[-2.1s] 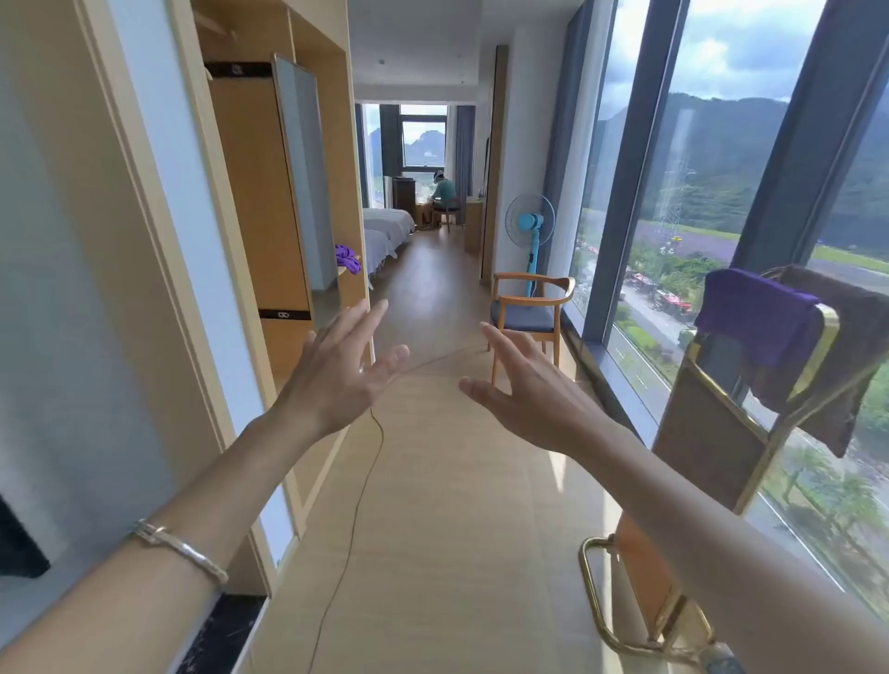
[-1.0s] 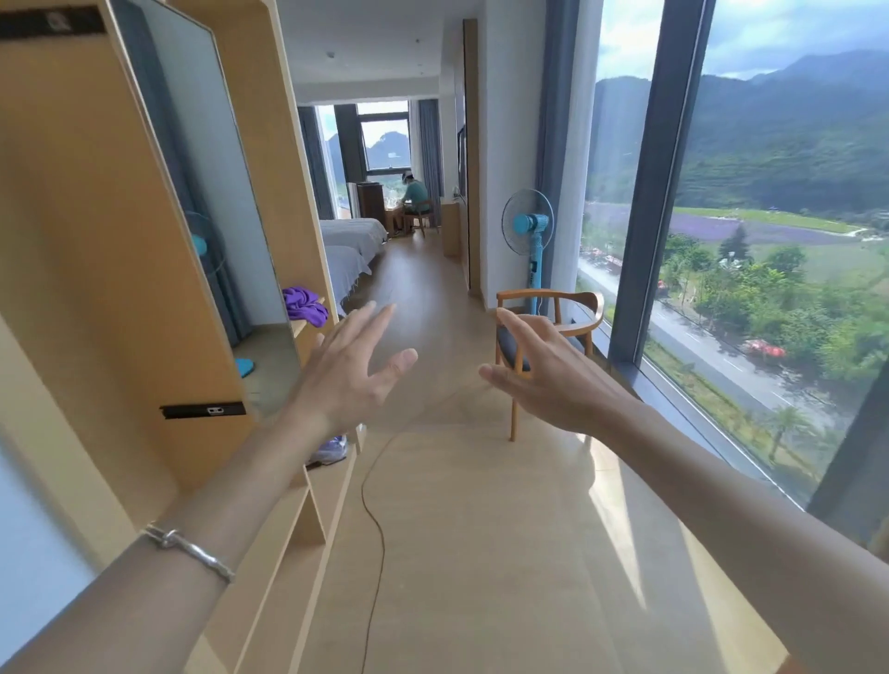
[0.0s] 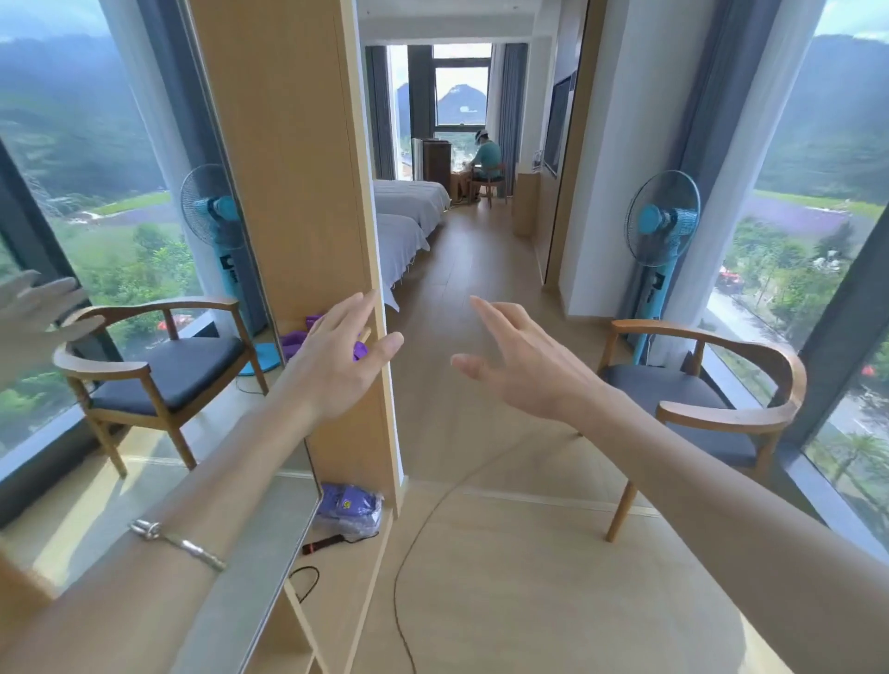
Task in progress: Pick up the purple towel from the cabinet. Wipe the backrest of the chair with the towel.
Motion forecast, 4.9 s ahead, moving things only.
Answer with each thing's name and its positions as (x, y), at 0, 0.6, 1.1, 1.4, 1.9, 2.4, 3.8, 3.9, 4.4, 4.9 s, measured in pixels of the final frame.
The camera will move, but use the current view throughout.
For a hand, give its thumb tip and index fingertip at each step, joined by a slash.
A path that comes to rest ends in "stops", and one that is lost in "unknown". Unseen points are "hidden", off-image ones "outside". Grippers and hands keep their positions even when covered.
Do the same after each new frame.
purple towel: (317, 341) (317, 341) (317, 341) (317, 341) (324, 350) (377, 288) (680, 274) (675, 271) (666, 287) (655, 296)
left hand: (398, 329)/(376, 283) (359, 289)/(327, 275) (316, 311)/(287, 303) (297, 324)/(264, 323) (302, 327)/(276, 323) (358, 252)/(337, 247) (654, 235)/(662, 230) (653, 235)/(663, 231) (656, 249)/(664, 249) (655, 275)/(662, 275)
right hand: (452, 350)/(471, 287) (390, 289)/(384, 260) (333, 327)/(317, 294) (317, 356)/(291, 321) (315, 364)/(302, 347) (373, 283)/(361, 273) (672, 264)/(691, 260) (668, 261)/(686, 261) (663, 281)/(681, 278) (652, 291)/(676, 288)

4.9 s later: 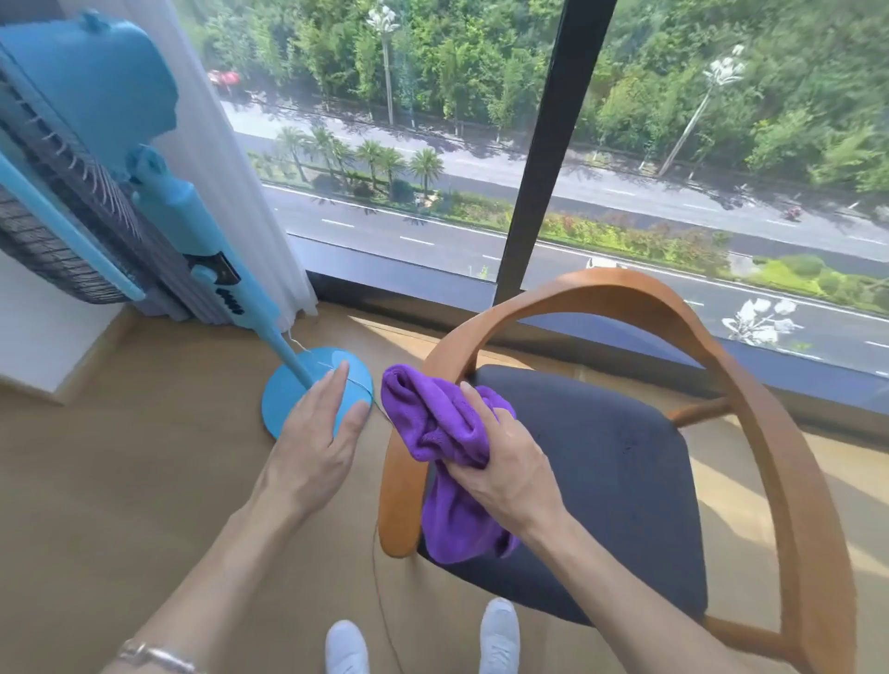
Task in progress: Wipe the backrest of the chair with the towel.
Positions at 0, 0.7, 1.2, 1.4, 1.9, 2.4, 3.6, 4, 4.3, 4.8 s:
purple towel: (450, 452) (395, 484) (419, 435) (408, 488) (447, 370) (459, 365) (535, 303) (548, 300) (612, 286) (522, 310)
left hand: (364, 398)/(344, 356) (341, 414)/(344, 382) (367, 400)/(364, 371) (381, 406)/(376, 376) (400, 379)/(390, 349) (457, 346)/(436, 317) (481, 332)/(461, 304) (478, 334)/(466, 308) stops
right hand: (433, 454)/(459, 379) (351, 507)/(381, 450) (385, 449)/(403, 413) (369, 515)/(382, 479) (412, 355)/(430, 336) (449, 368)/(455, 353) (500, 301)/(519, 292) (524, 298)/(536, 281) (583, 268)/(612, 263) (494, 303)/(510, 293)

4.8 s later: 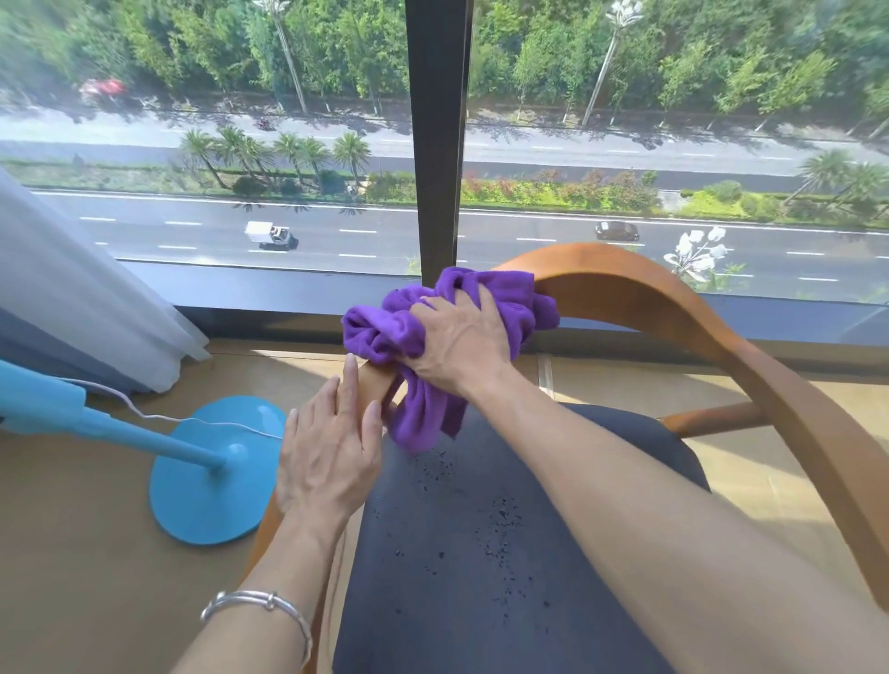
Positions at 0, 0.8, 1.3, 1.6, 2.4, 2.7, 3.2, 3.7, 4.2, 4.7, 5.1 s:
purple towel: (442, 341) (569, 281) (606, 279) (639, 283) (714, 337) (767, 376) (860, 485) (853, 481) outside outside outside
left hand: (375, 405)/(350, 361) (388, 403)/(352, 362) (493, 343)/(470, 311) (601, 288)/(571, 237) (638, 323)/(652, 242) (706, 354)/(711, 291) (730, 404)/(765, 330) (727, 413)/(758, 337) (826, 464)/(865, 406) (835, 507)/outside (804, 508)/outside
right hand: (392, 342)/(417, 319) (514, 276)/(553, 255) (575, 262)/(604, 248) (614, 267)/(639, 258) (689, 328)/(723, 312) (732, 365)/(761, 361) (818, 490)/(852, 472) (812, 486)/(842, 423) (849, 536)/(867, 488) outside outside

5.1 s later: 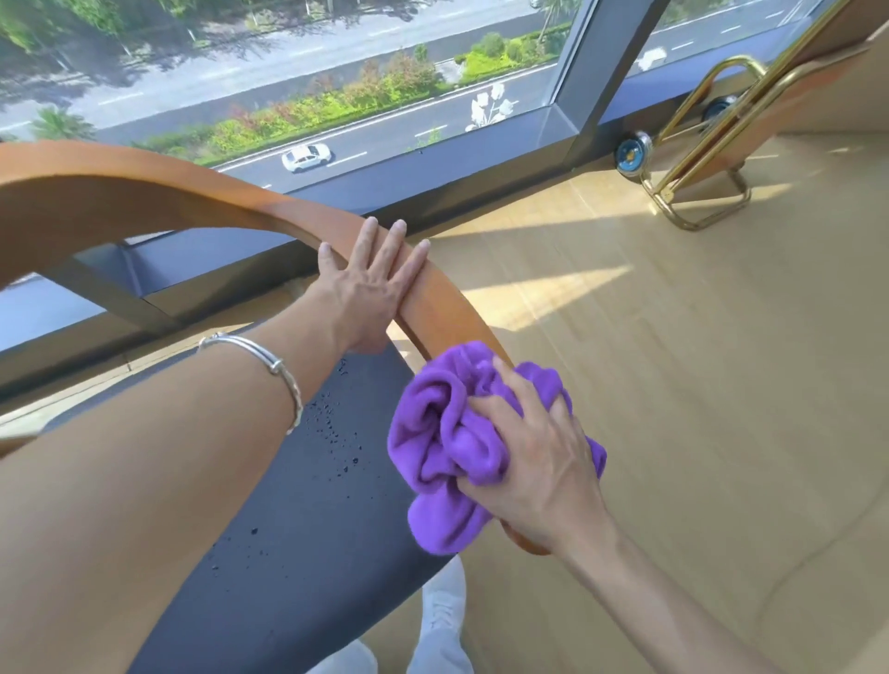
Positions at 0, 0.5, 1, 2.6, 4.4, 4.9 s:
purple towel: (472, 438) (448, 382) (495, 508) (518, 428) (475, 310) (494, 336)
left hand: (381, 323)/(420, 235) (389, 355)/(418, 279) (438, 461)/(461, 389) (477, 347)/(445, 327) (439, 322)/(404, 279) (512, 401)/(453, 358)
right hand: (456, 471)/(463, 410) (418, 398)/(443, 349) (466, 549)/(493, 497) (522, 430)/(517, 395) (435, 282)/(448, 283) (460, 314)/(471, 311)

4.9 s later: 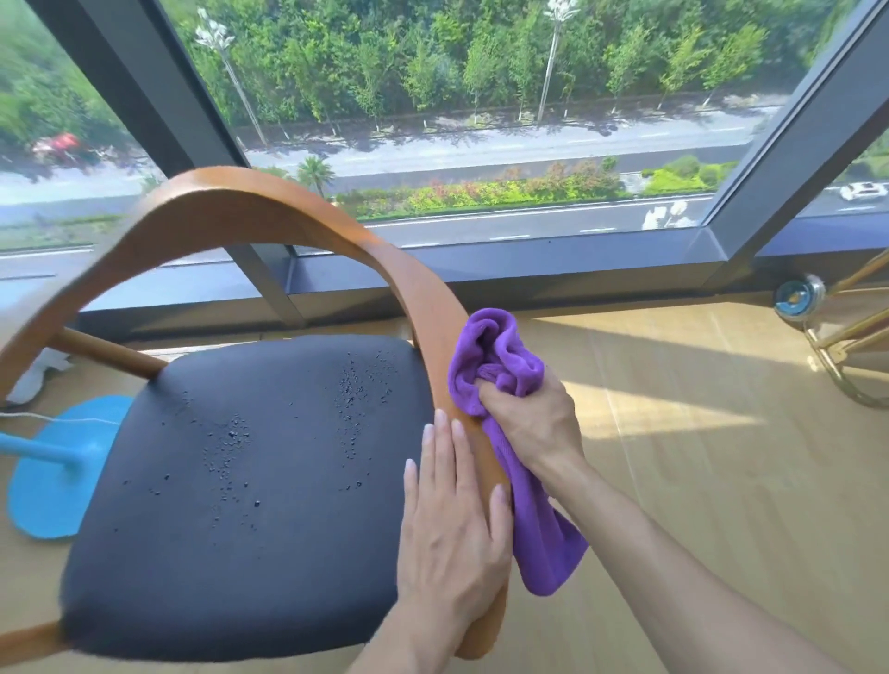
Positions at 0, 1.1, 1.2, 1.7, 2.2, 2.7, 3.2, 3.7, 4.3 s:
purple towel: (507, 417) (503, 436) (500, 434) (479, 363) (457, 309) (419, 267) (367, 224) (374, 222) (271, 181)
left hand: (496, 486)/(460, 421) (513, 493)/(462, 428) (516, 496)/(463, 429) (510, 436)/(453, 392) (474, 352)/(418, 330) (435, 294)/(378, 278) (373, 255)/(317, 234) (252, 233)/(219, 192) (166, 255)/(153, 198)
right hand: (482, 383)/(494, 385) (470, 418)/(484, 404) (469, 413)/(482, 398) (454, 347)/(458, 331) (431, 294)/(432, 285) (391, 256)/(388, 253) (335, 220)/(334, 221) (323, 194)/(338, 219) (178, 151)/(241, 185)

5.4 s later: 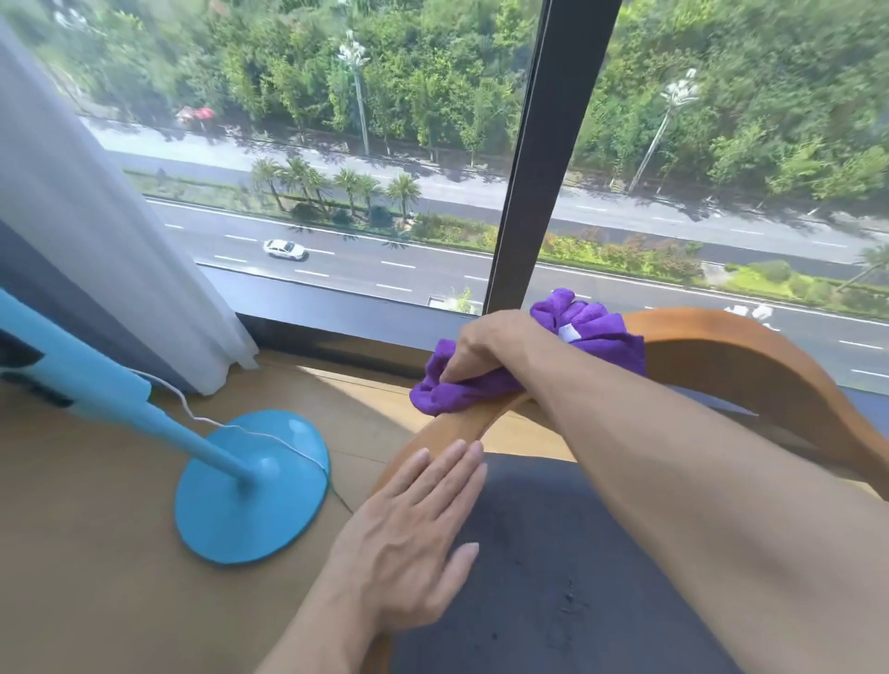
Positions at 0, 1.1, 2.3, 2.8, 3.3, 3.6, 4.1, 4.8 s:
purple towel: (535, 347) (374, 557) outside outside outside outside outside (447, 609)
left hand: (468, 542)/(474, 465) outside unknown
right hand: (438, 379)/(467, 371) (245, 656)/(280, 583) outside outside outside outside outside/(378, 582) (404, 566)/(416, 493)

